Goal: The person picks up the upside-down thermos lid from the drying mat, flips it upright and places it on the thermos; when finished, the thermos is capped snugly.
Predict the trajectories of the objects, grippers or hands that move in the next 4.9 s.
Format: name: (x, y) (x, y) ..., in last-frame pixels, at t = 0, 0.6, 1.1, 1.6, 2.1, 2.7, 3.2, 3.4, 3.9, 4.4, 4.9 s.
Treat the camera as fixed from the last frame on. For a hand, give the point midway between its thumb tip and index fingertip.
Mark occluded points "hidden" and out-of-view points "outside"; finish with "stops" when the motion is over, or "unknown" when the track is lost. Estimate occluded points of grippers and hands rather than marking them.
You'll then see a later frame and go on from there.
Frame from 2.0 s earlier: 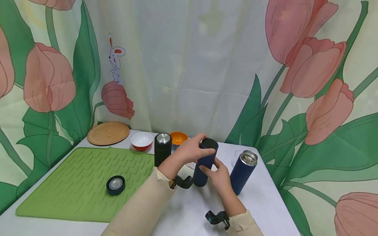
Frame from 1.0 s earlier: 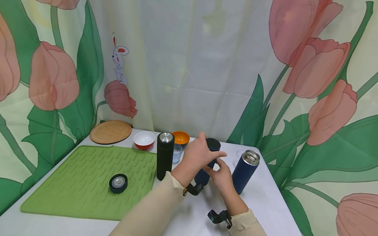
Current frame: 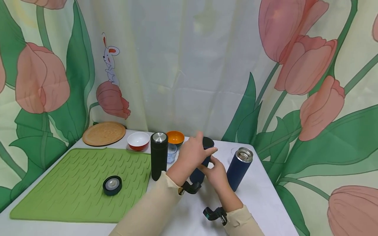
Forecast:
navy thermos lid with silver top: (112, 186) (112, 186) (112, 186) (112, 186) (112, 186) (112, 186) (112, 186) (112, 186) (113, 185) (134, 180) (165, 185)
left hand: (211, 145) (210, 145) (212, 146) (212, 147) (187, 176) (144, 182) (122, 174) (116, 177) (113, 189) (135, 183) (169, 188)

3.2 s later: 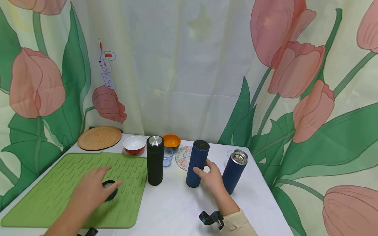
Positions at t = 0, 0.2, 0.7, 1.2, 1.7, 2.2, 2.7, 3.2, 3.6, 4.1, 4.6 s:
navy thermos lid with silver top: (109, 189) (109, 189) (109, 189) (130, 183) (162, 188) (177, 185) (180, 179) (179, 179) (182, 185) (182, 188) (185, 183)
left hand: (118, 177) (112, 181) (109, 193) (131, 186) (165, 191) (180, 188) (183, 182) (183, 182) (186, 189) (187, 191) (184, 187)
right hand: (201, 163) (201, 163) (201, 163) (201, 163) (200, 164) (200, 163) (203, 162) (204, 169) (188, 188) (185, 190) (189, 186)

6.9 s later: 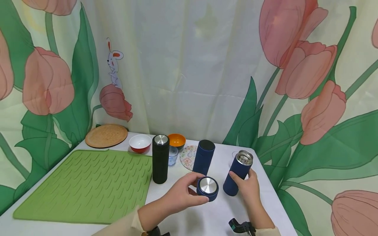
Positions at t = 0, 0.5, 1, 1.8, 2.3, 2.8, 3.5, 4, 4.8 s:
navy thermos lid with silver top: (207, 188) (240, 156) (244, 154) stops
left hand: (211, 190) (244, 157) (248, 155) (249, 154) (251, 155) (253, 154) (251, 154) (248, 152) (250, 151)

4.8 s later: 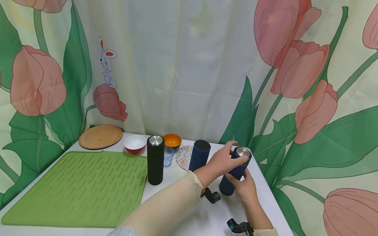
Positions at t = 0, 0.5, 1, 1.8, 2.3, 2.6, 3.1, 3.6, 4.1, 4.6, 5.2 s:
left hand: (246, 151) (246, 155) (246, 155) (246, 154) (247, 154) (246, 154) (248, 156) (248, 158) (247, 156) (248, 160) (250, 158)

